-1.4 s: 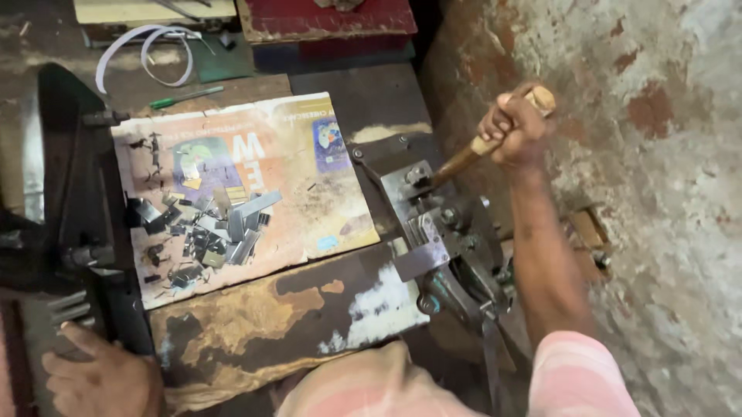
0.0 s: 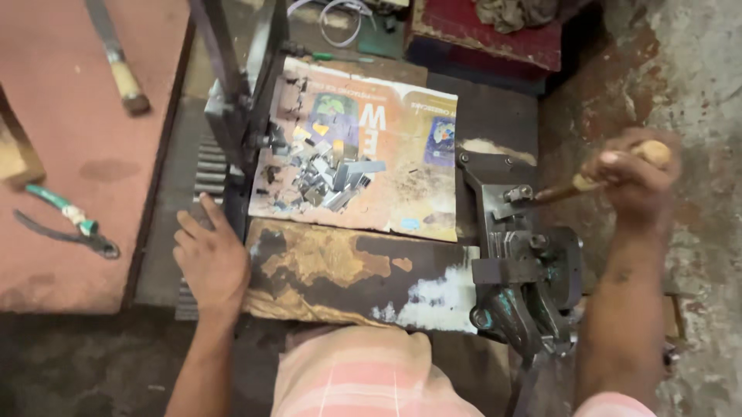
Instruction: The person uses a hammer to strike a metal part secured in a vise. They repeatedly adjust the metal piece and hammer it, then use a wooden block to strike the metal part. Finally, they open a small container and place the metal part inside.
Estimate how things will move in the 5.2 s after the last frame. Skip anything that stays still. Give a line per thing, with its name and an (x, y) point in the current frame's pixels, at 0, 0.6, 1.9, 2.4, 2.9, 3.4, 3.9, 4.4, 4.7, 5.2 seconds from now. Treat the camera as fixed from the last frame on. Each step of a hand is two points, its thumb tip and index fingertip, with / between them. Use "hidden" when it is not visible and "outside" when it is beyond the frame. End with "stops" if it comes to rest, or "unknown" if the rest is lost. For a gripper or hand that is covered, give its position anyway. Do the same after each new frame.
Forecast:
wooden-handled hammer: (580, 183) (571, 150) (430, 277) (434, 305) (581, 321) (641, 203) (554, 137) (539, 132) (542, 129) (554, 141)
flat dark metal strip: hidden hidden (304, 130) (365, 129) (476, 164) (501, 168) (503, 163) (506, 160) (507, 156) (510, 164)
left hand: (217, 232)/(191, 195) (224, 233)/(200, 192) (346, 139)/(334, 129) (371, 123)/(370, 114) (486, 163)/(487, 161) (508, 166)/(503, 179) (510, 166)/(506, 175) (513, 169)/(506, 176) stops
right hand: (585, 158)/(592, 174) (577, 72)/(594, 82) (450, 354)/(452, 315) (417, 330)/(416, 306) (562, 330)/(560, 317) (626, 198)/(624, 195) (544, 154)/(548, 112) (525, 146)/(523, 112) (533, 147)/(532, 111) (543, 158)/(540, 123)

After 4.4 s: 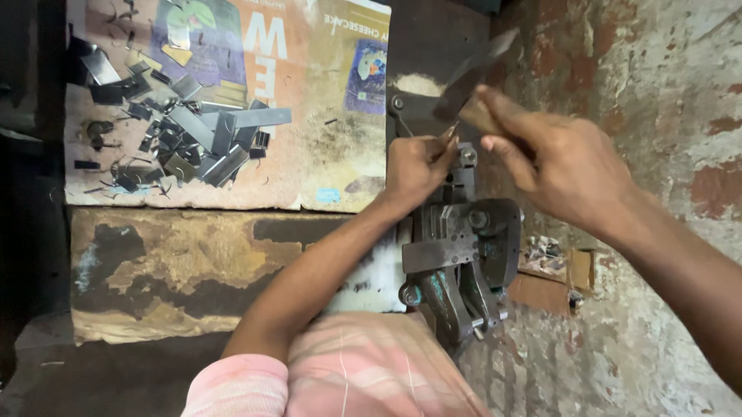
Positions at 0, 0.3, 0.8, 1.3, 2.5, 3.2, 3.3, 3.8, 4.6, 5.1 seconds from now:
wooden-handled hammer: (496, 122) (501, 119) (514, 133) (502, 143) (513, 137) (521, 158) (515, 148) (505, 236) (301, 265) (286, 281)
flat dark metal strip: (449, 137) (450, 132) (453, 143) (449, 152) (453, 144) (449, 148) (449, 141) (362, 87) (206, 153) (206, 153)
left hand: (457, 147)/(448, 153) (454, 148)/(448, 157) (457, 150)/(448, 157) (455, 151)/(449, 153) (456, 149)/(454, 146) (454, 147)/(456, 140) (453, 147)/(453, 142) (381, 93)/(377, 107) (246, 234)/(239, 206) (148, 320)/(135, 298)
right hand: (477, 143)/(476, 87) (487, 145)/(489, 88) (498, 158)/(497, 103) (498, 160)/(497, 114) (499, 161)/(499, 107) (499, 171)/(496, 118) (499, 168)/(498, 115) (478, 227)/(484, 197) (297, 275)/(301, 240) (445, 169)/(483, 160)

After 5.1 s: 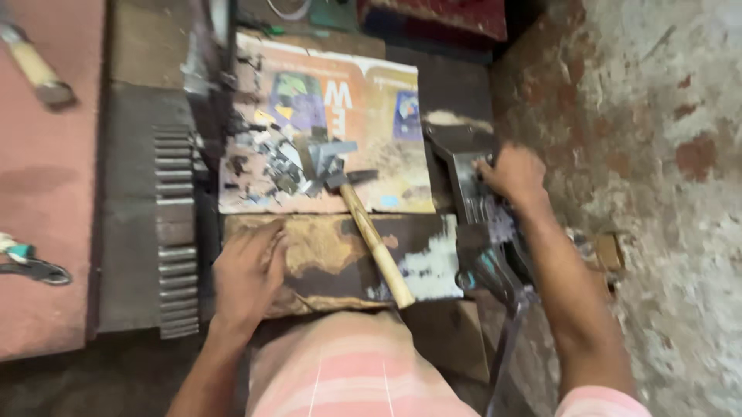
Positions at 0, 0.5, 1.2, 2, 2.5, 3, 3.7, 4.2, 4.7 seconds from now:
wooden-handled hammer: (369, 232) (369, 232) (391, 216) (365, 238) stops
long thin steel wrench: hidden hidden hidden outside (579, 133) (548, 163) (560, 160) (572, 146) (571, 144)
left hand: (283, 245)/(278, 227) (195, 247)/(178, 226) (384, 22)/(383, 26) outside (574, 95)/(543, 111) (550, 166)/(560, 146) (543, 186)/(556, 163) (548, 192)/(558, 168) (562, 185)/(569, 147)
right hand: (476, 164)/(503, 156) (479, 180)/(504, 183) (416, 257)/(420, 233) (487, 255)/(498, 250) (639, 161)/(619, 146) (611, 139)/(591, 161) (562, 125)/(612, 123) (578, 99)/(613, 123) unknown

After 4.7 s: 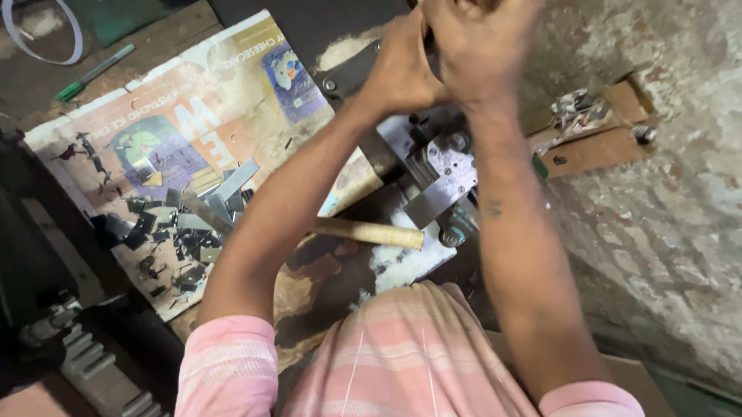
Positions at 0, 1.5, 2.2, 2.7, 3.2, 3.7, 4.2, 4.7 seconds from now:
long thin steel wrench: (452, 14) (478, 60) (489, 64) (483, 73) (485, 75) (518, 102) (555, 53) (484, 78)
left hand: (471, 81)/(454, 17) (435, 93)/(457, 83) (450, 102)/(474, 75) (480, 91)/(493, 57) (484, 99)/(494, 66) (526, 127)/(535, 94) (506, 68)/(559, 29) (447, 111)/(491, 73)

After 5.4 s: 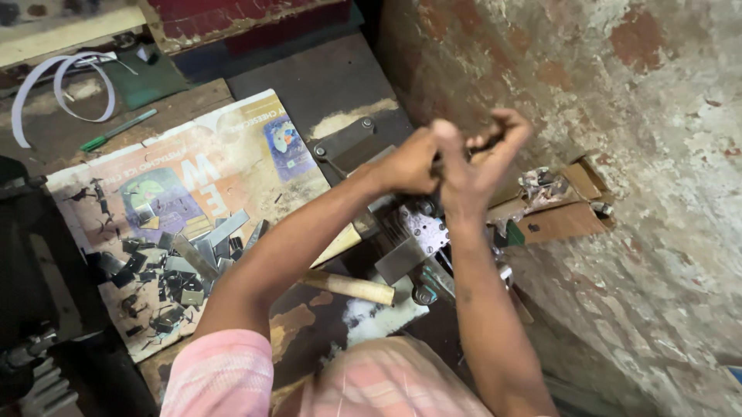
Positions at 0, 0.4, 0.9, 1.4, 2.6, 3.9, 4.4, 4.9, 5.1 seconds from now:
wooden-handled hammer: (319, 279) (319, 279) (319, 279) (319, 279) (319, 279) (279, 297) (297, 285) stops
long thin steel wrench: (467, 153) (462, 139) (456, 127) (478, 174) (495, 1) (230, 321) (220, 323) (171, 268) (189, 269)
left hand: (446, 171)/(462, 145) (460, 165)/(463, 144) (469, 143)/(465, 118) (462, 201)/(478, 169) (506, 14)/outside (240, 332)/(245, 323) (232, 330)/(234, 323) (198, 273)/(197, 272) (190, 259)/(174, 242)
right hand: (458, 116)/(493, 107) (450, 106)/(494, 99) (457, 102)/(473, 101) (480, 161)/(497, 172) outside (317, 301)/(313, 276) (325, 298)/(325, 273) (318, 303)/(306, 269) (318, 301)/(311, 266)

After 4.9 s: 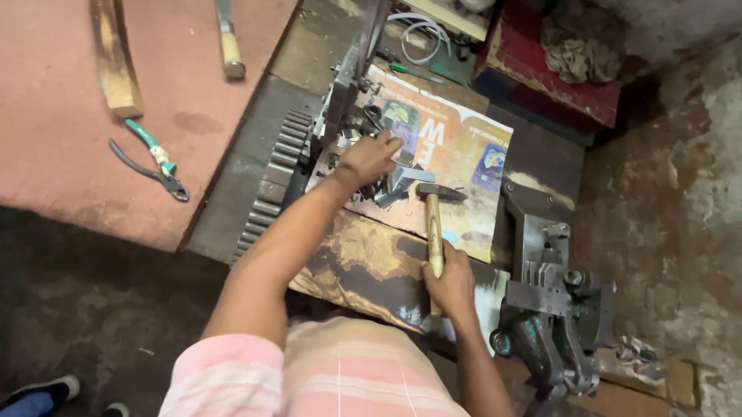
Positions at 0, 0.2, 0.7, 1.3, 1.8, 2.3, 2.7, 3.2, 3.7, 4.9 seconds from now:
wooden-handled hammer: (435, 237) (436, 239) (442, 233) (449, 240) (431, 243) (423, 242) (482, 214) (578, 234) (735, 293) (659, 244)
long thin steel wrench: (371, 145) (359, 157) (345, 153) stops
left hand: (384, 165)/(382, 164) (374, 153)/(379, 136) (345, 225)/(347, 216) (277, 234)/(283, 207) (272, 237)/(278, 214) (273, 230)/(282, 211) (270, 229)/(277, 213) (453, 273)/(455, 257) (547, 249)/(546, 245) (280, 218)/(248, 221)
right hand: (427, 265)/(444, 238) (426, 264)/(445, 241) (427, 261)/(448, 242) (434, 251)/(449, 237) (419, 244)/(419, 240) (408, 248)/(417, 238) (508, 238)/(522, 230) (683, 230)/(651, 227) outside (687, 205)/(700, 218)

